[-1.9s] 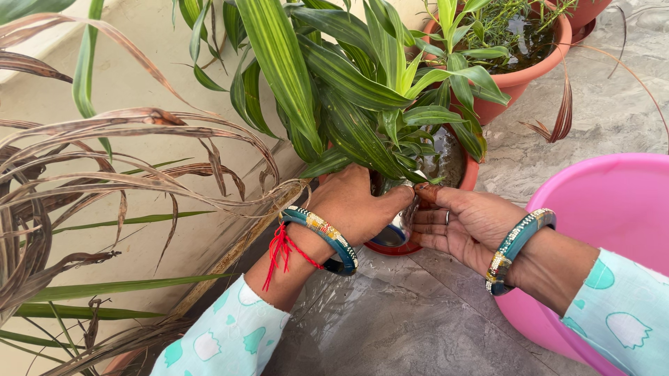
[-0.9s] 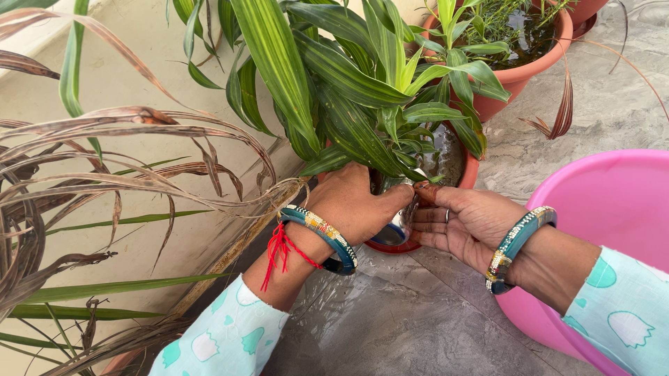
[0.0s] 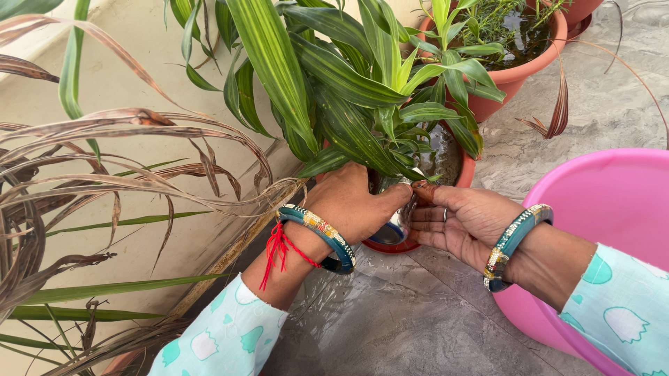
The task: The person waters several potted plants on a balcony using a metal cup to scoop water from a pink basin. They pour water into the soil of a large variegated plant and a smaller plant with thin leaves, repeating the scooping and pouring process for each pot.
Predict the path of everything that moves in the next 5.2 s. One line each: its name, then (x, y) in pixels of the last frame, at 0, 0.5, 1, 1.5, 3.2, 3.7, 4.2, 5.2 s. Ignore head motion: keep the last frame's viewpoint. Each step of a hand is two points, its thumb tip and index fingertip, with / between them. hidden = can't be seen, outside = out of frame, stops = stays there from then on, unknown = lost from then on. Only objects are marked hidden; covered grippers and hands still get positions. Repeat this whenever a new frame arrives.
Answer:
small steel cup: (396, 208) (398, 209) (431, 207) (668, 184) hidden hidden hidden outside
pink plastic basin: (599, 240) (599, 240) (599, 240) (599, 240) (476, 249) (480, 224) (558, 198) outside
left hand: (407, 190)/(377, 181) (408, 190)/(386, 169) (448, 195)/(420, 156) outside/(607, 154) unknown
right hand: (420, 185)/(404, 190) (423, 188)/(406, 193) (463, 185)/(439, 198) outside/(644, 177) (570, 257)/(545, 234) (577, 236)/(559, 220) outside outside

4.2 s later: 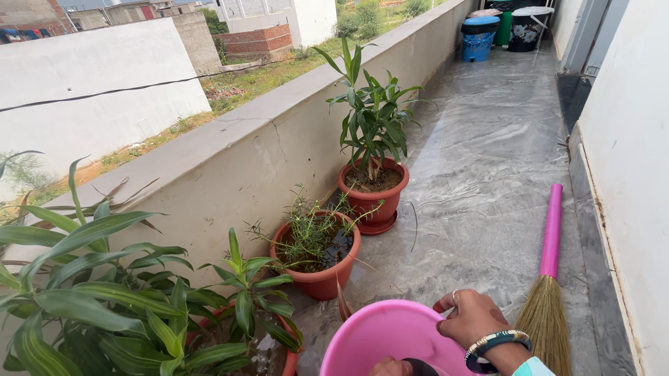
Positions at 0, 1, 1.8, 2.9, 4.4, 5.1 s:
small steel cup: hidden (474, 246) (476, 288) (439, 218) (380, 159) (377, 157)
pink plastic basin: (395, 343) (425, 221) stops
right hand: (443, 331)/(440, 314) (472, 294)/(462, 257) outside/(480, 365) (448, 280)/(469, 273) (386, 173)/(382, 170) (394, 147)/(387, 157)

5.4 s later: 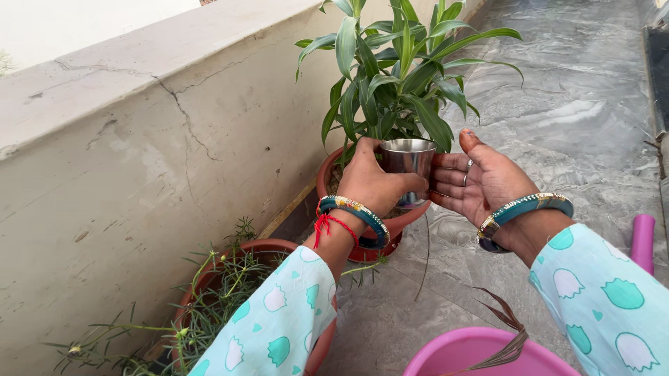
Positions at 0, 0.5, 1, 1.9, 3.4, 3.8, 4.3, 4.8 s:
small steel cup: (407, 167) (403, 182) (402, 173) (401, 168) (402, 167) (401, 168) (399, 165) (405, 166)
left hand: (423, 186)/(384, 147) (417, 202)/(382, 162) (419, 178)/(387, 162) (416, 181)/(377, 147) (412, 176)/(385, 149) (413, 167)/(393, 161) (408, 152)/(394, 166) (416, 166)/(396, 149)
right hand: (467, 131)/(431, 159) (475, 152)/(426, 179) (479, 124)/(425, 169) (499, 127)/(428, 158) (501, 139)/(435, 162) (494, 145)/(434, 160) (495, 136)/(429, 158) (499, 139)/(434, 155)

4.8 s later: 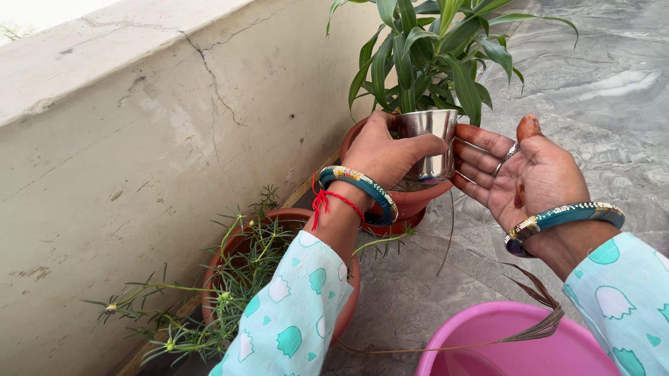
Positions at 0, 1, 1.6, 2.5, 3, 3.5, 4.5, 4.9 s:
small steel cup: (428, 143) (423, 137) (423, 133) (416, 153) (457, 175) outside (464, 342) outside
pink plastic basin: (509, 345) (509, 345) (509, 345) (509, 345) (509, 345) (509, 345) outside outside
left hand: (440, 142)/(418, 126) (428, 115)/(420, 142) (430, 123)/(418, 122) (418, 123)/(409, 149) (494, 174)/(429, 145) outside/(596, 332) outside outside
right hand: (533, 113)/(459, 131) (533, 108)/(454, 131) (538, 111)/(459, 129) (507, 134)/(445, 145) (591, 192)/(514, 193) outside/(666, 358) outside/(560, 353) outside/(581, 349)

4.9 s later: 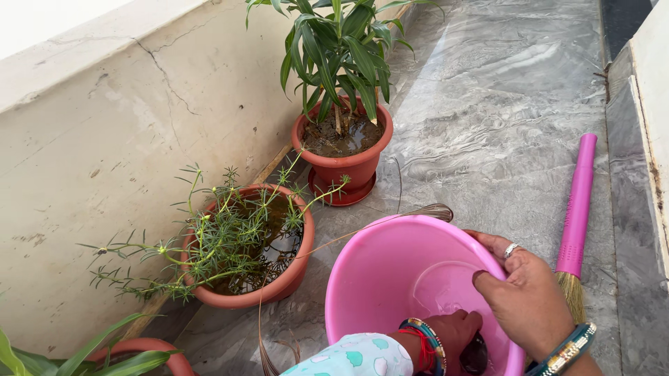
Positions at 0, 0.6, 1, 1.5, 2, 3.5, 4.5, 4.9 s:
small steel cup: (474, 353) (491, 253) (484, 229) (506, 221) (485, 205) (354, 143) (467, 178) (455, 174)
pink plastic basin: (423, 298) (487, 299) (492, 306) stops
left hand: outside/(474, 327) (496, 288)/(472, 222) (502, 267)/(459, 197) (535, 266)/(474, 198) (509, 241)/(478, 186) (367, 130)/(356, 130) (493, 206)/(451, 155) (481, 196)/(443, 153)
right hand: (474, 273)/(462, 238) (543, 267)/(559, 242) (500, 295)/(493, 229) (500, 265)/(505, 218) (484, 259)/(484, 210) (382, 152)/(370, 158) (532, 209)/(498, 212) (516, 212)/(474, 203)

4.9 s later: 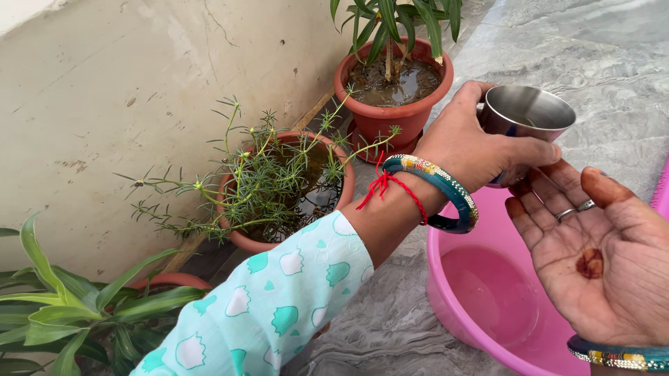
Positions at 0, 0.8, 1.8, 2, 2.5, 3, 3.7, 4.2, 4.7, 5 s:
small steel cup: (524, 125) (485, 85) (412, 36) (404, 45) (502, 33) (661, 98) outside (627, 119) (605, 162) (598, 150)
left hand: (556, 152)/(510, 101) (509, 100)/(479, 67) outside/(414, 34) (414, 1)/(412, 42) (521, 49)/(488, 0) outside/(634, 50) outside (652, 169)/(597, 74) (627, 206)/(570, 124) (620, 188)/(565, 113)
right hand: (597, 175)/(540, 162) (545, 133)/(513, 120) (471, 29)/(439, 47) (487, 23)/(444, 48) (593, 62)/(508, 69) outside/(645, 152) outside outside/(619, 166) outside/(599, 195) outside/(597, 179)

